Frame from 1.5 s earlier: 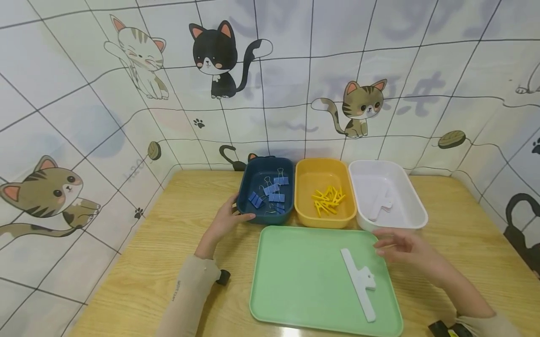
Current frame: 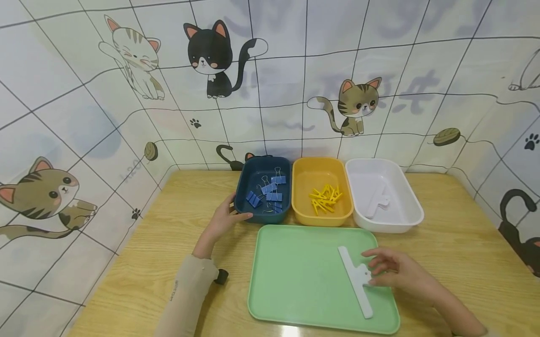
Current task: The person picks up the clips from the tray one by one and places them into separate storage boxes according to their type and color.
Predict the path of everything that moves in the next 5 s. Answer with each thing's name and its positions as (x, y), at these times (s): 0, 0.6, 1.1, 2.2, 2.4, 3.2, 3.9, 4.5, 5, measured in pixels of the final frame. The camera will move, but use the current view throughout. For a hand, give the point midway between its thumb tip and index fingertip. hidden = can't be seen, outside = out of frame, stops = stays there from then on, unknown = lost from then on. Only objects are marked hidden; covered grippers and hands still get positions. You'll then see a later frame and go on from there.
large white plastic clip: (358, 279) (358, 279) (357, 276) (356, 264) (359, 259) (366, 242) (371, 227) (377, 216) (381, 208)
right hand: (371, 269) (368, 275) (368, 275) (370, 264) (372, 260) (380, 242) (386, 228) (392, 217) (397, 212)

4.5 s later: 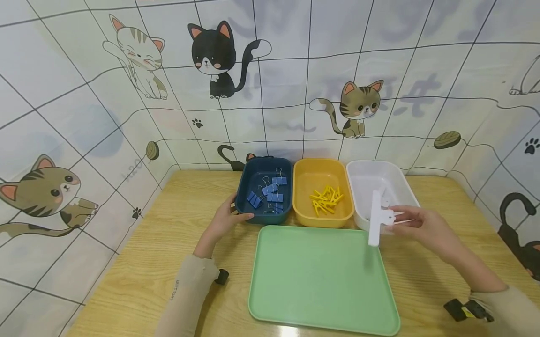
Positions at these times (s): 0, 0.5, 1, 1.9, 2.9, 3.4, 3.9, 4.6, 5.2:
large white plastic clip: (378, 217) (382, 210) (384, 203) (385, 195) (383, 190) (380, 188) (379, 190) (376, 189) (375, 197)
right hand: (393, 219) (398, 214) (400, 207) (400, 197) (398, 191) (395, 190) (393, 191) (389, 191) (386, 193)

